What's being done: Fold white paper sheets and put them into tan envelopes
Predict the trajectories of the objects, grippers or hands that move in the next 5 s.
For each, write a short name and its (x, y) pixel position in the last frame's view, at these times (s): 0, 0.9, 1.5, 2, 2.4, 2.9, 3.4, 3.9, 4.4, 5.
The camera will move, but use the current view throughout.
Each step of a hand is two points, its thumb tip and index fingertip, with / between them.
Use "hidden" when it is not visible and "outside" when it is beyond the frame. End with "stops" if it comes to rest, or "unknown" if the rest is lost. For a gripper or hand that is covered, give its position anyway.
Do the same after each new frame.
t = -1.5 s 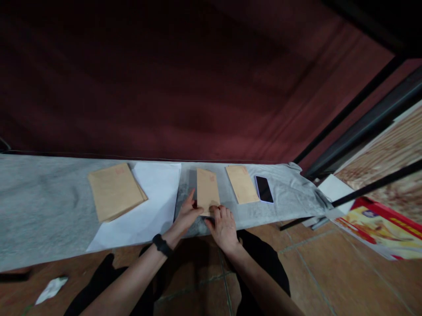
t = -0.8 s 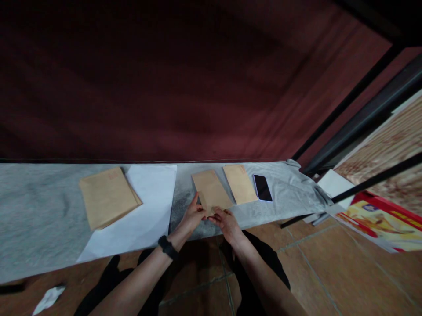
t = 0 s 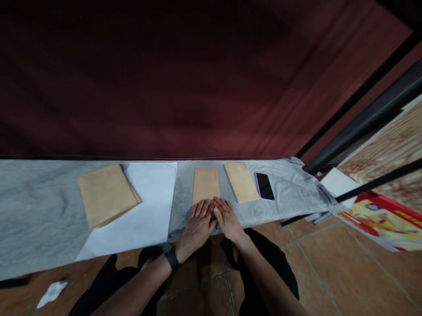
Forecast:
left hand: (212, 220)/(213, 205) (219, 237)/(220, 212) (216, 238)/(220, 213) (219, 241)/(218, 216) (222, 239)/(220, 216) (209, 223)/(215, 213) (201, 209)/(205, 197) (203, 208)/(205, 196) (200, 208)/(202, 197) (198, 210)/(201, 200)
right hand: (216, 210)/(211, 201) (211, 181)/(210, 173) (210, 191)/(209, 180) (210, 208)/(206, 196) (208, 190)/(205, 181) (206, 183)/(205, 174) (206, 223)/(205, 207) (205, 222)/(206, 207) (208, 228)/(208, 211) (208, 231)/(209, 211)

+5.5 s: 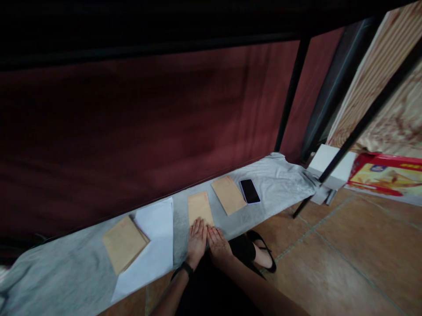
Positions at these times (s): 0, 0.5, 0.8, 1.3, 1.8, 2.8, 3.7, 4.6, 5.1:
left hand: (203, 230)/(202, 220) (210, 203)/(207, 196) (210, 204)/(208, 196) (213, 239)/(213, 225) (204, 241)/(202, 231) (192, 237)/(191, 229) (214, 246)/(214, 230) (211, 219)/(210, 209) (207, 203)/(206, 195)
right hand: (207, 248)/(206, 232) (207, 249)/(205, 231) (209, 250)/(205, 232) (218, 243)/(209, 239) (213, 235)/(208, 227) (214, 234)/(207, 230) (201, 206)/(199, 198) (212, 241)/(208, 232) (213, 241)/(207, 230)

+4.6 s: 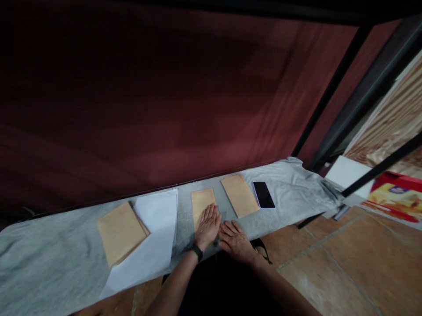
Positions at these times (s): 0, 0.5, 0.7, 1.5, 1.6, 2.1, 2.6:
left hand: (218, 219)/(218, 208) (216, 201)/(214, 192) (215, 210)/(215, 200) (216, 251)/(216, 233) (216, 251)/(215, 233) (215, 254)/(210, 235) (213, 255)/(212, 238)
right hand: (219, 244)/(215, 233) (221, 245)/(215, 231) (221, 245)/(215, 232) (220, 233)/(214, 225) (214, 239)/(209, 227) (221, 245)/(220, 228) (209, 234)/(205, 222)

